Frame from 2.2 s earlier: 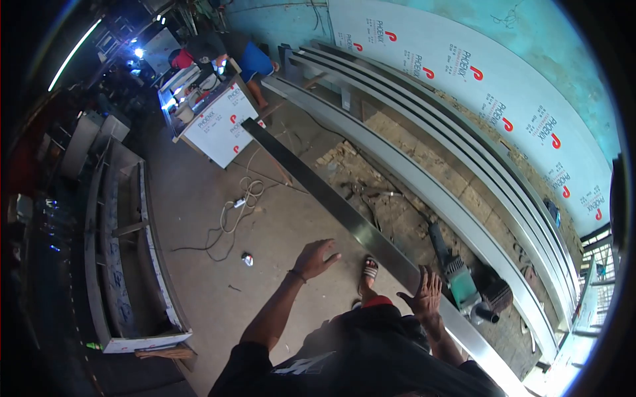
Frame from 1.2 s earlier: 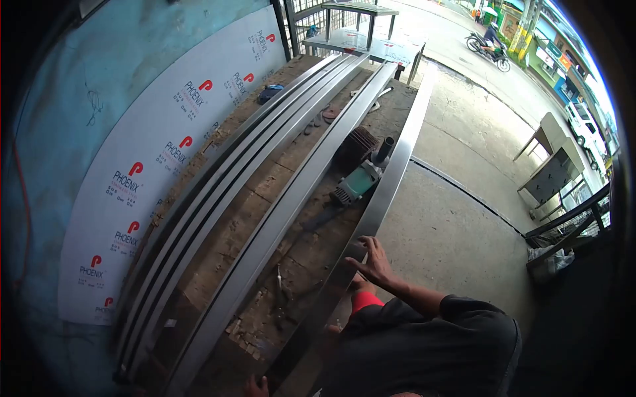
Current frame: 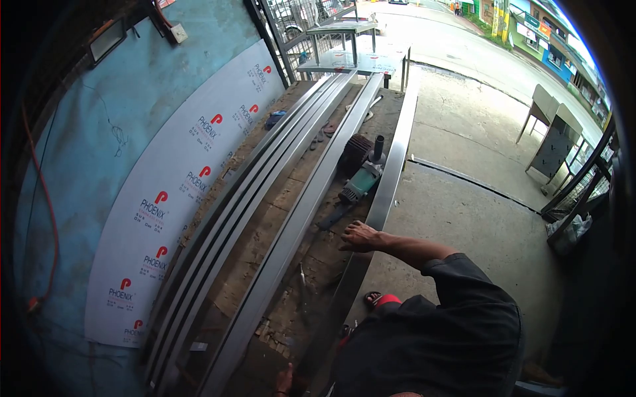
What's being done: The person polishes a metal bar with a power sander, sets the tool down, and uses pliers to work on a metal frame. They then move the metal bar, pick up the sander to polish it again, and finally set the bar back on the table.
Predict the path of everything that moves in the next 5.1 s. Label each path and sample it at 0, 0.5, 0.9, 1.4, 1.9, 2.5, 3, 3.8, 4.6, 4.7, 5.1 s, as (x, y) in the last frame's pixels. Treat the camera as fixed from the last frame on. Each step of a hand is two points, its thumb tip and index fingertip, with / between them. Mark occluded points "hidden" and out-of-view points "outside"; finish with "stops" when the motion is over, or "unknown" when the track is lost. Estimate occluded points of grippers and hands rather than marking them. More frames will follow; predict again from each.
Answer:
long polished steel bar: (360, 260) (361, 260) (362, 259) (361, 259) (340, 301) (343, 295) (367, 240) (373, 237) (390, 265) (392, 268) (397, 259)
left hand: (291, 360)/(292, 371) (292, 362)/(291, 374) (291, 363)/(291, 373) (291, 363)/(292, 371) (285, 367)/(287, 376) (284, 367)/(286, 374) (306, 373)/(300, 374) (309, 376)/(291, 374) unknown
right hand: (341, 247)/(346, 237) (348, 244)/(356, 237) (353, 251)/(356, 236) (355, 253)/(359, 238) (346, 241)/(351, 233) (355, 231)/(360, 219) (355, 223)/(367, 215) (367, 219)/(380, 212) unknown

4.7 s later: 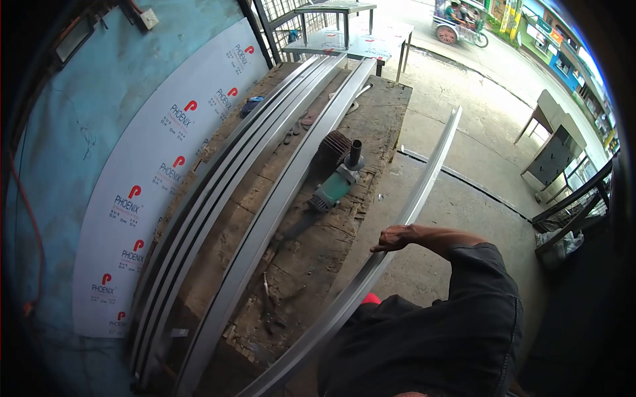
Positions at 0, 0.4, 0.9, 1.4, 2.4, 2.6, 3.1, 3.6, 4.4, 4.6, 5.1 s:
long polished steel bar: (363, 288) (367, 284) (316, 313) (260, 308) (223, 268) (224, 266) (226, 277) (217, 289) (208, 281) (208, 279) (218, 234)
left hand: outside outside outside outside (186, 375)/(169, 374) (182, 371)/(165, 368) (185, 366)/(169, 362) (177, 361)/(164, 357) (170, 357)/(161, 354) (169, 355)/(161, 352) (157, 369)/(152, 371)
right hand: (374, 248)/(392, 245) (378, 249)/(402, 245) (344, 250)/(370, 239) (239, 284)/(269, 269) (195, 262)/(215, 255) (201, 258)/(218, 251) (210, 253)/(225, 247) (202, 253)/(220, 244) (217, 257)/(204, 249) (216, 255)/(204, 248) (215, 259)/(198, 248)

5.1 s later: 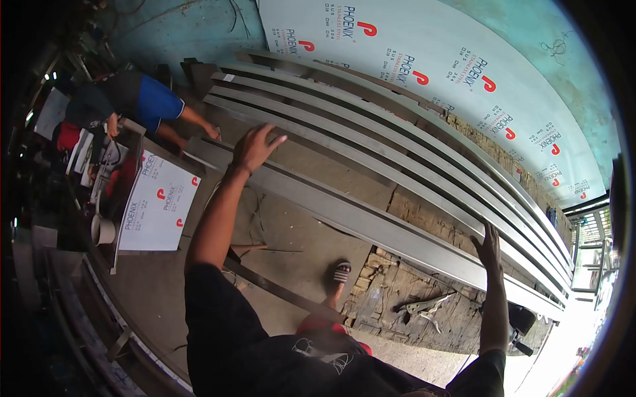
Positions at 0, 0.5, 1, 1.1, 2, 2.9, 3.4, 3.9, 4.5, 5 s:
left hand: (285, 136)/(274, 123) (233, 344)/(226, 340) (237, 350)/(234, 351) (241, 348)/(239, 348) (204, 370)/(203, 368) (236, 360)/(234, 355) (250, 345)/(247, 344) (247, 330)/(246, 325) (232, 266)/(231, 257) (171, 193)/(177, 195)
right hand: (473, 236)/(485, 216) (426, 352)/(447, 343) outside outside (300, 391)/(304, 389) outside (349, 387)/(346, 385) (346, 367)/(344, 369) (333, 344)/(337, 339) (320, 322)/(324, 314)

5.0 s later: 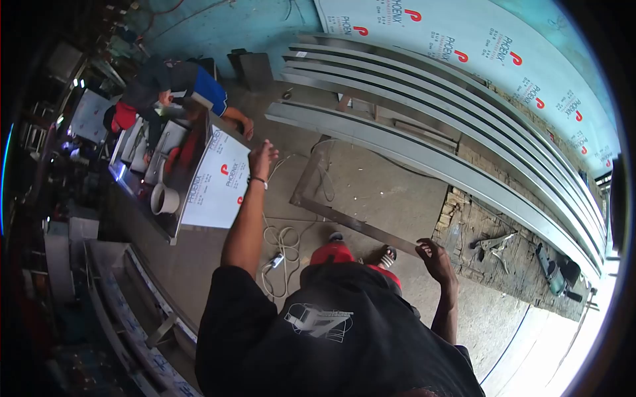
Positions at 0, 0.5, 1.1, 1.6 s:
left hand: (267, 138)/(271, 142) (271, 103)/(268, 105) (278, 97)/(269, 107) (274, 97)/(265, 107)
right hand: (419, 246)/(420, 241) (388, 251)/(393, 249) (351, 233)/(359, 233) (363, 212)/(372, 213)

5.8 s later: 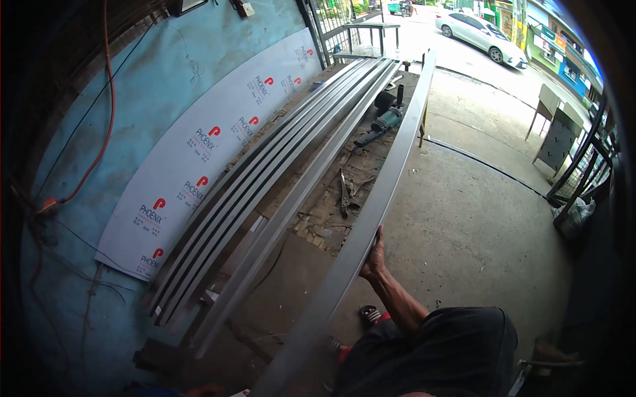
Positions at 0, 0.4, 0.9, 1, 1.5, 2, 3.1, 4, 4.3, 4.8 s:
long dull steel bar: hidden (381, 204) (373, 229) (370, 230) (371, 233) (379, 210) (375, 224) (374, 207) stops

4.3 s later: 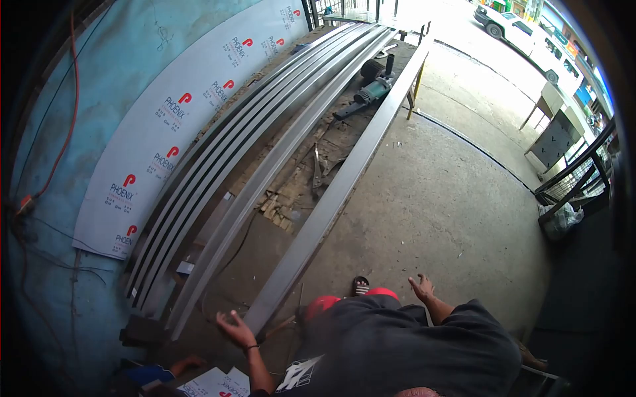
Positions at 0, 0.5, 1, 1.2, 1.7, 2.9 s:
long dull steel bar: (343, 182) (346, 182) (373, 158) (375, 159) (380, 149) (386, 146)
green power sander with drum wheel: (374, 91) (374, 91) (374, 91) (374, 91) (373, 86) (363, 74)
left hand: (233, 311)/(220, 312) (346, 204)/(332, 186) (374, 147)/(350, 129) (378, 141)/(352, 126) (381, 137)/(358, 128) (380, 145)/(359, 134)
right hand: (409, 277)/(419, 271) (442, 208)/(440, 213) (407, 62)/(404, 65) (389, 46)/(385, 53) (383, 46)/(385, 59) (380, 40)/(377, 52)

